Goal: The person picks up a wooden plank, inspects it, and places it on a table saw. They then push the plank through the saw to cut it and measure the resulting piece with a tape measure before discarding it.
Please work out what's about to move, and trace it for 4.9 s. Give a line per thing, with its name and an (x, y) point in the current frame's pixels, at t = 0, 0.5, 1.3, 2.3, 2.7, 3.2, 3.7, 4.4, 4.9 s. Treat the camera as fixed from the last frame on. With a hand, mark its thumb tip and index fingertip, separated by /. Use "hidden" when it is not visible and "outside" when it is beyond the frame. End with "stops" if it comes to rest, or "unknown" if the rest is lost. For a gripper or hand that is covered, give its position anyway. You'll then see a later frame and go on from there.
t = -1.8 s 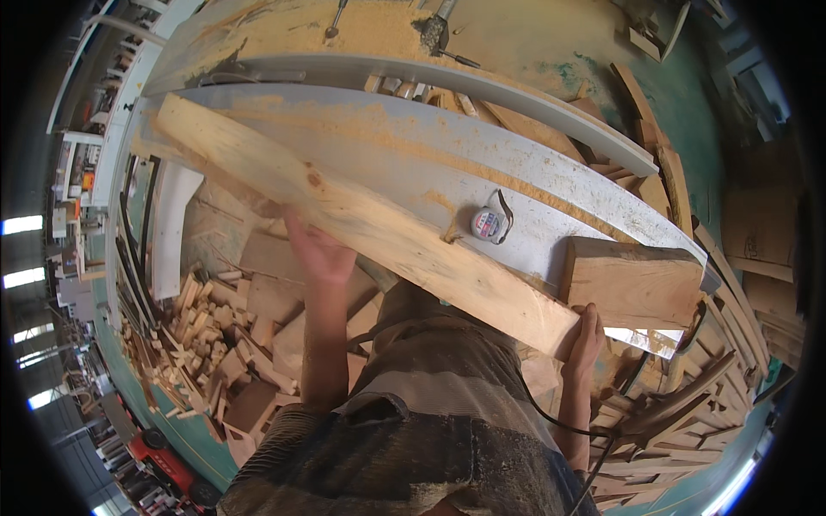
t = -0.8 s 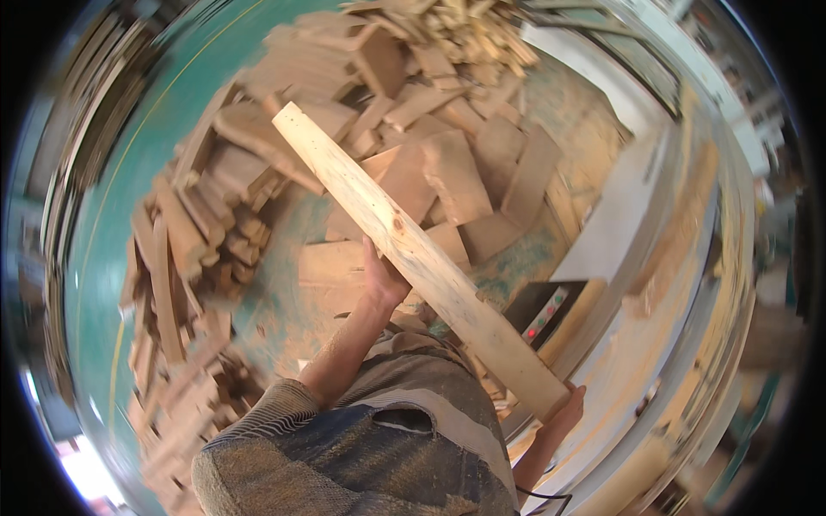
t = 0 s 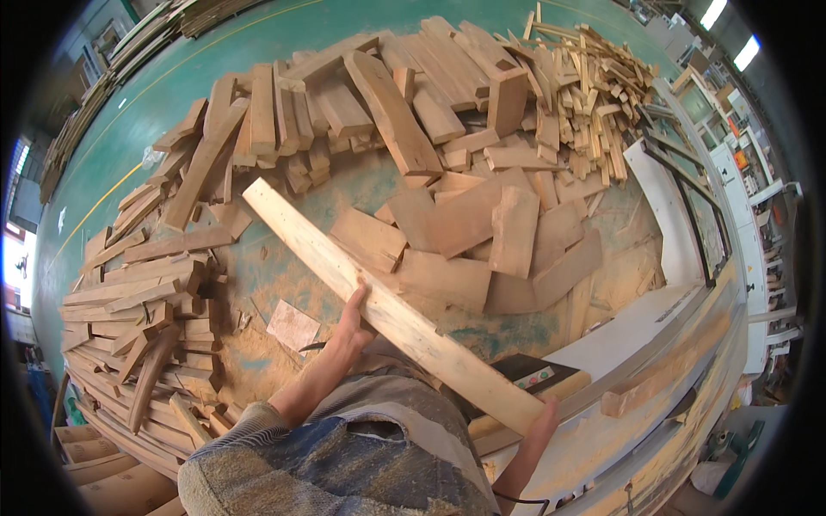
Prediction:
long pale wooden plank: (379, 307) (309, 284) (252, 273) (186, 281) (188, 290) (179, 274) (192, 291) stops
left hand: (364, 283)/(379, 286) (290, 262)/(309, 269) (225, 277)/(249, 264) (135, 288)/(145, 260) (154, 280)/(165, 265) (152, 262)/(162, 249) (159, 287)/(168, 274) (165, 297)/(172, 285) (160, 295)/(169, 277)
right hand: (556, 397)/(539, 396) (480, 346)/(470, 352) (400, 260)/(400, 271) (376, 248)/(376, 259) (343, 285)/(357, 301) (317, 284)/(325, 295) (332, 265)/(337, 277) (327, 257)/(336, 271) (358, 277)/(364, 283)

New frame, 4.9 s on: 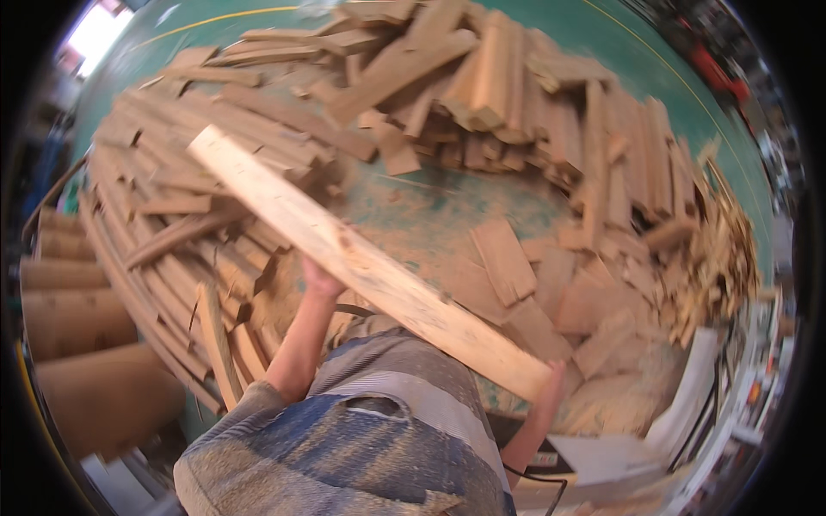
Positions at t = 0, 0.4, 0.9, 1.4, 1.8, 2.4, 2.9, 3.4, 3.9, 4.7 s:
long pale wooden plank: (366, 268) (363, 265) (359, 267) (373, 256) (413, 259) (445, 266) (446, 271) (435, 290) (447, 300) (445, 304)
left hand: (303, 233)/(335, 220) (306, 234)/(332, 223) (301, 236)/(324, 224) (311, 224)/(334, 209) (367, 233)/(395, 229) (336, 284)/(336, 289) (346, 326)/(349, 315) (323, 340)/(322, 340) (330, 349)/(328, 348) (333, 343)/(333, 344)
right hand: (557, 366)/(547, 363) (572, 351)/(556, 353) (574, 336)/(557, 341) (568, 360)/(560, 350) (570, 366)/(577, 346) (512, 285)/(536, 271) (500, 299)/(526, 280) (498, 370)/(487, 349) (503, 392)/(495, 378) (492, 396)/(485, 383)

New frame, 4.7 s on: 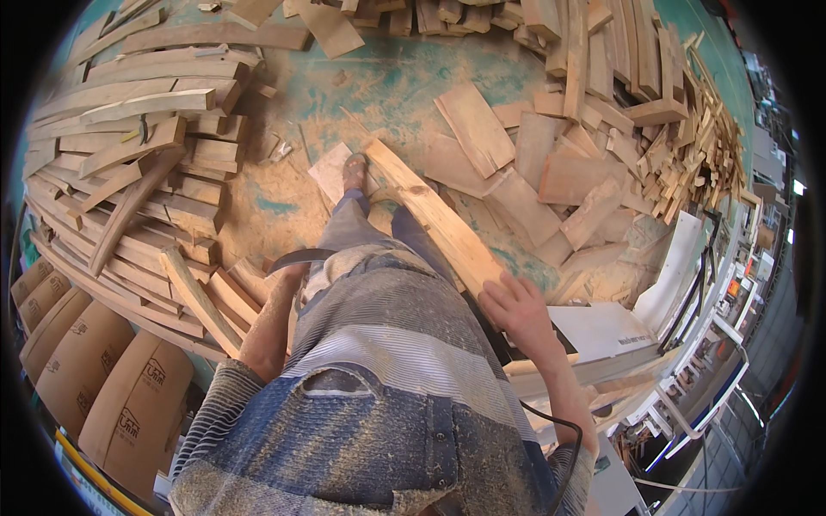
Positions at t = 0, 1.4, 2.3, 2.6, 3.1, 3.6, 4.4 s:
long pale wooden plank: (429, 206) (453, 201) (447, 200) (448, 199) (424, 187) (309, 144) (356, 148)
left hand: (308, 262)/(308, 261) (300, 249)/(299, 249) (312, 232)/(309, 232) (306, 244)/(305, 244) (251, 201)/(255, 201) (271, 119)/(292, 111) (334, 137)/(346, 130)
right hand: (499, 310)/(490, 297) (530, 274)/(529, 267) (523, 278)/(532, 270) (520, 279)/(533, 271) (505, 274)/(516, 259) (538, 284)/(533, 246) (515, 261)/(513, 258)

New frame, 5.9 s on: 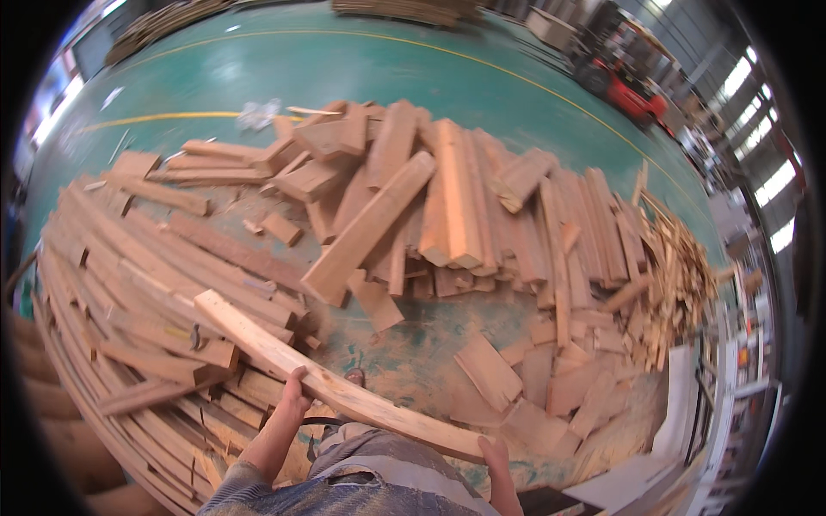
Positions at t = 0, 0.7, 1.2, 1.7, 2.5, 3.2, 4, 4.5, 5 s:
long pale wooden plank: (333, 390) (389, 409) (380, 414) (377, 405) (359, 404) (359, 404) (360, 404) (334, 388) (305, 399)
left hand: (304, 368)/(311, 369) (377, 397)/(375, 397) (355, 396)/(366, 392) (355, 384)/(364, 383) (342, 391)/(345, 393) (340, 392)/(341, 393) (338, 390)/(341, 392) (299, 372)/(305, 375) (273, 396)/(287, 397)
right hand: (481, 440)/(488, 437) (520, 458)/(525, 455) (520, 454)/(528, 458) (502, 468)/(508, 474) (507, 438)/(517, 433) (505, 433)/(513, 431) (502, 431)/(508, 428) (486, 413)/(491, 411) (460, 341)/(464, 339)

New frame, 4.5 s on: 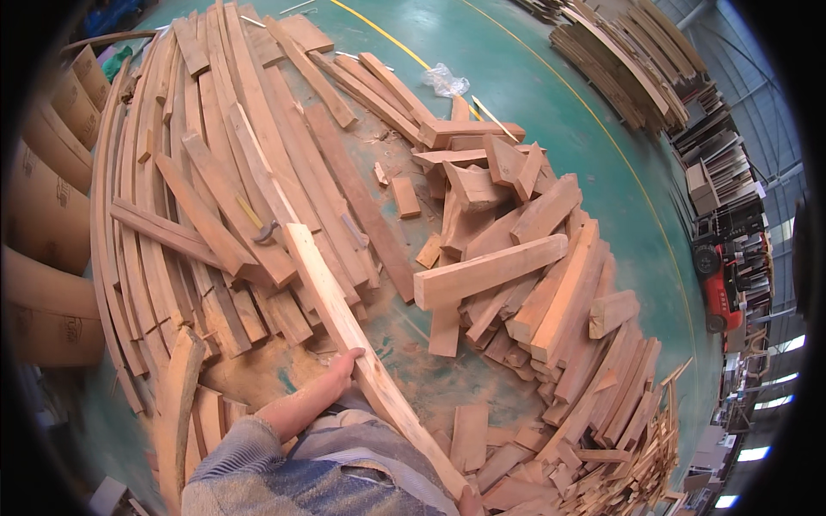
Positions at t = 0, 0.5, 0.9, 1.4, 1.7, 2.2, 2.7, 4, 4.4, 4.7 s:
long pale wooden plank: (374, 381) (346, 374) (341, 370) (325, 336) (338, 308) (372, 233) (383, 135) (362, 50) (373, 34) (374, 26)
left hand: (362, 351)/(359, 353) (317, 349)/(324, 355) (290, 362)/(298, 361) (263, 348)/(272, 347) (278, 337)/(286, 336) (301, 256)/(307, 268) (316, 159)/(322, 171) (312, 52)/(311, 64) (338, 24)/(335, 35) (348, 17)/(346, 28)
right hand: (468, 481)/(469, 481) (506, 422)/(506, 420) (503, 345)/(502, 342) (473, 279)/(479, 273) (462, 232)/(468, 230) (498, 191)/(500, 194) (510, 106)/(512, 112) (456, 61)/(459, 69) (464, 61)/(465, 70) (460, 50)/(459, 58)

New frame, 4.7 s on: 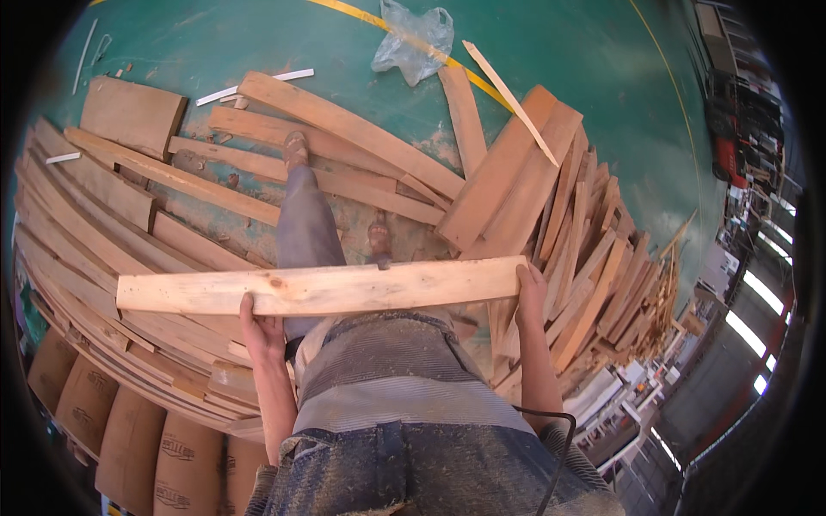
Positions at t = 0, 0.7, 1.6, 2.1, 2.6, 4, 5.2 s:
long pale wooden plank: (323, 290) (237, 101) outside outside outside outside outside
left hand: (245, 291)/(255, 282) (158, 63)/(178, 69) outside outside outside outside (508, 9)/(490, 14)
right hand: (521, 268)/(516, 261) (471, 230)/(471, 230) (401, 170)/(399, 185) (213, 92)/(216, 111) (251, 59)/(248, 82) (198, 15)/(197, 28) outside

